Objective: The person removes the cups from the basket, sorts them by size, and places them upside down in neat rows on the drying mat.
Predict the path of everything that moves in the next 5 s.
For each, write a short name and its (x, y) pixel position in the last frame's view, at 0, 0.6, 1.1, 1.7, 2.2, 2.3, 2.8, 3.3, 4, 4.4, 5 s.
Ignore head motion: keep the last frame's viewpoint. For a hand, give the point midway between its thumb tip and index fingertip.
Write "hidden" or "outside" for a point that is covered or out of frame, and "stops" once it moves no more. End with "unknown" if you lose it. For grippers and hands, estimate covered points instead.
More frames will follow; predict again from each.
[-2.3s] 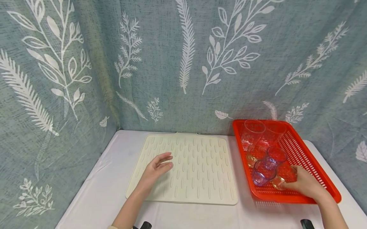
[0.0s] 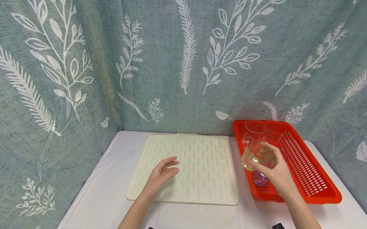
small green glass cup: (257, 156) (228, 162) (210, 171) (201, 179) (200, 180) (201, 180) (201, 174) (199, 171) (195, 172) (193, 168) (194, 166)
left hand: (171, 162) (176, 165) (182, 167) (190, 171) (190, 174) (190, 173) (184, 166) (181, 164) (176, 166) (150, 155) (133, 157)
right hand: (247, 151) (217, 159) (201, 168) (191, 177) (190, 179) (190, 178) (196, 169) (198, 168) (192, 169) (191, 164) (191, 161)

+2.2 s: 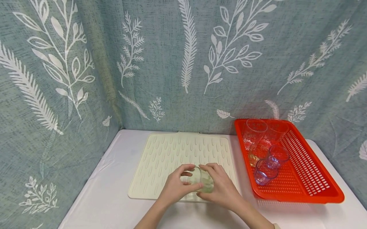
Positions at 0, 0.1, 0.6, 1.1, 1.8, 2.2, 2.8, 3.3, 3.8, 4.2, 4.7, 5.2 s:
small green glass cup: (201, 179) (202, 179) (202, 173) (201, 170) (196, 171) (194, 167) (195, 165) (187, 160) (178, 151) (170, 146) (165, 142) (165, 143)
left hand: (191, 172) (191, 172) (185, 165) (182, 163) (177, 165) (151, 154) (135, 156) (135, 159) stops
right hand: (191, 178) (191, 177) (197, 168) (199, 167) (194, 167) (192, 163) (192, 160) (184, 154) (173, 145) (164, 139) (158, 136) (158, 137)

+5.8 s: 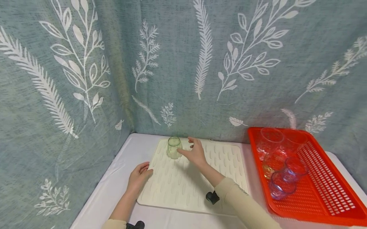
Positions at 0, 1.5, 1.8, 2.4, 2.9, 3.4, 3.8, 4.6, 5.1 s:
right hand: (176, 142) (232, 156) (252, 155) (277, 166) (279, 180) (274, 183) (273, 182) stops

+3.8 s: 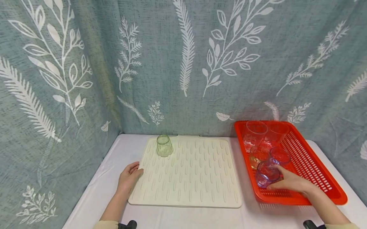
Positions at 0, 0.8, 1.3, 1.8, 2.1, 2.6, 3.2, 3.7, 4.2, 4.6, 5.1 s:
small blue glass cup: (267, 175) (267, 175) (268, 173) (269, 168) (270, 164) (267, 159) (248, 160) (230, 166) (220, 174) (217, 174) (213, 174)
left hand: (135, 164) (135, 164) (135, 164) (135, 164) (135, 164) (135, 164) (134, 164) (134, 164) (135, 164) (146, 158) (181, 164)
right hand: (259, 173) (258, 173) (258, 171) (261, 166) (261, 162) (256, 156) (237, 157) (219, 165) (210, 170) (208, 171) (204, 172)

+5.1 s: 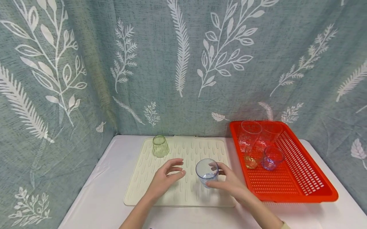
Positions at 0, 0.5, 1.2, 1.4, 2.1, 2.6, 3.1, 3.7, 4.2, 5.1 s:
small blue glass cup: (207, 172) (202, 176) (201, 179) (201, 176) (199, 173) (199, 172) (198, 173) (197, 163) (194, 155) (190, 147)
left hand: (177, 164) (191, 168) (191, 172) (189, 170) (182, 164) (181, 164) (179, 164) (157, 161) (133, 161) (131, 168)
right hand: (200, 171) (195, 176) (193, 178) (193, 174) (196, 168) (196, 168) (195, 168) (193, 160) (191, 152) (186, 142)

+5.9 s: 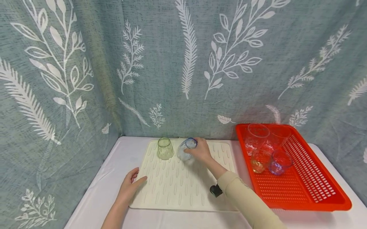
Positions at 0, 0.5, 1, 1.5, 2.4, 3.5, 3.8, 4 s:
right hand: (182, 143) (178, 143) (177, 144) (180, 143) (197, 154) (242, 157) (250, 157) (256, 157)

